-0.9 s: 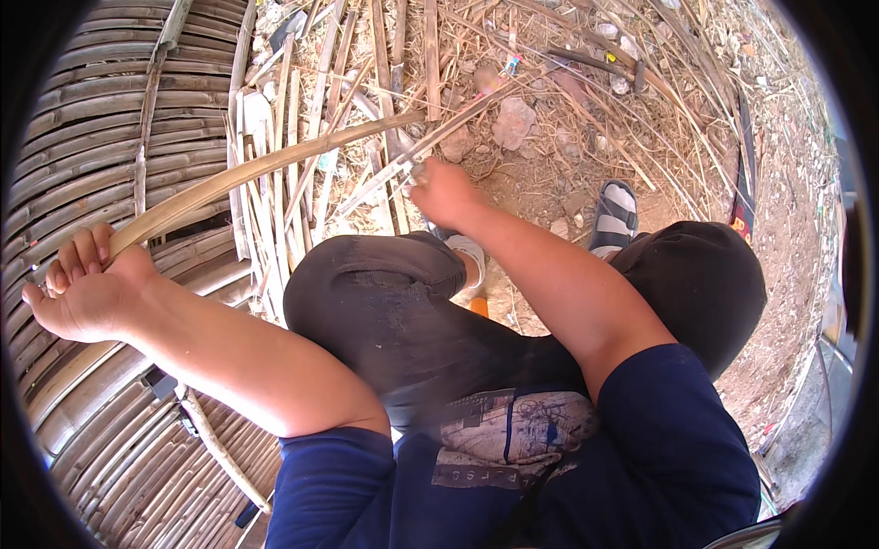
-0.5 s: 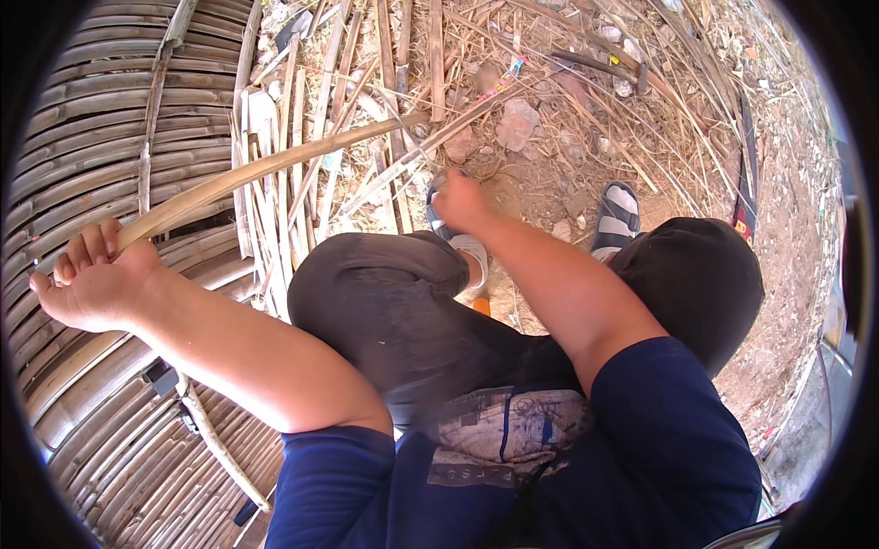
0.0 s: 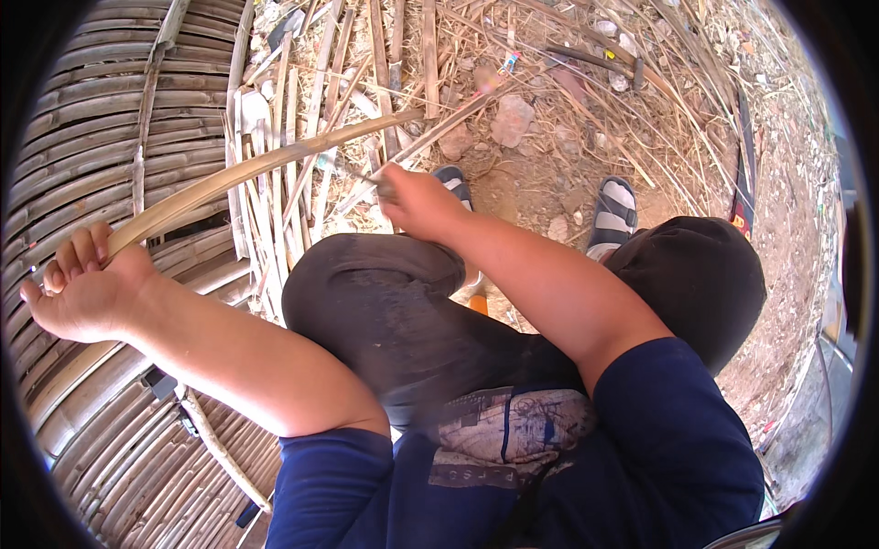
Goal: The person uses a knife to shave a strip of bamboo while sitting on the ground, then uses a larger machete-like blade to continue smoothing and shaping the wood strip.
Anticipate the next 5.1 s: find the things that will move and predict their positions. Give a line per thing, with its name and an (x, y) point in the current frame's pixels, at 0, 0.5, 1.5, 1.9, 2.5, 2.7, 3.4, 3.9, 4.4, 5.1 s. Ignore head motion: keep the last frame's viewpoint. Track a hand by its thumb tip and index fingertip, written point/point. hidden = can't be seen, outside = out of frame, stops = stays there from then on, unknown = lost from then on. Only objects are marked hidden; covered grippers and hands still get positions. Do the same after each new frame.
long bamboo strip: (254, 167) (251, 169) (223, 224) (293, 57) (300, 83) (290, 94) (289, 91) (289, 99) (278, 89) (286, 96)
long machete-like knife: (336, 165) (308, 146) (510, 34) (518, 20) (344, 80) (320, 91) (290, 82) (267, 93) (469, 90) (374, 91)
right hand: (391, 204)/(392, 181) (379, 204)/(383, 180) (492, 103)/(503, 100) (498, 91)/(509, 89) (414, 168)/(422, 134) (405, 169)/(413, 136) (403, 172)/(409, 136) (388, 170)/(395, 136) (479, 160)/(491, 144) (410, 160)/(416, 131)

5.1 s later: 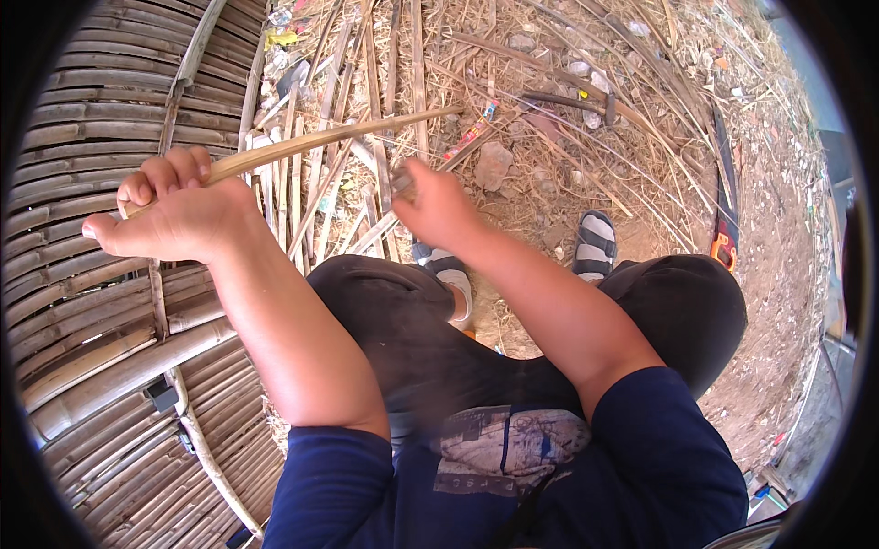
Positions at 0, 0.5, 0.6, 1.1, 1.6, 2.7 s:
long machete-like knife: (368, 141) (377, 135) (320, 149) (433, 137) (426, 131) (388, 119)
left hand: (90, 235)/(150, 200) (96, 232)/(147, 207) (93, 230)/(147, 206) (87, 213)/(150, 192) (88, 201)/(154, 193) (104, 168)/(155, 207)
right hand: (398, 201)/(404, 177) (412, 203)/(418, 181) (388, 208)/(391, 182) (441, 198)/(450, 185) (433, 194)/(443, 179) (417, 192)/(424, 172)

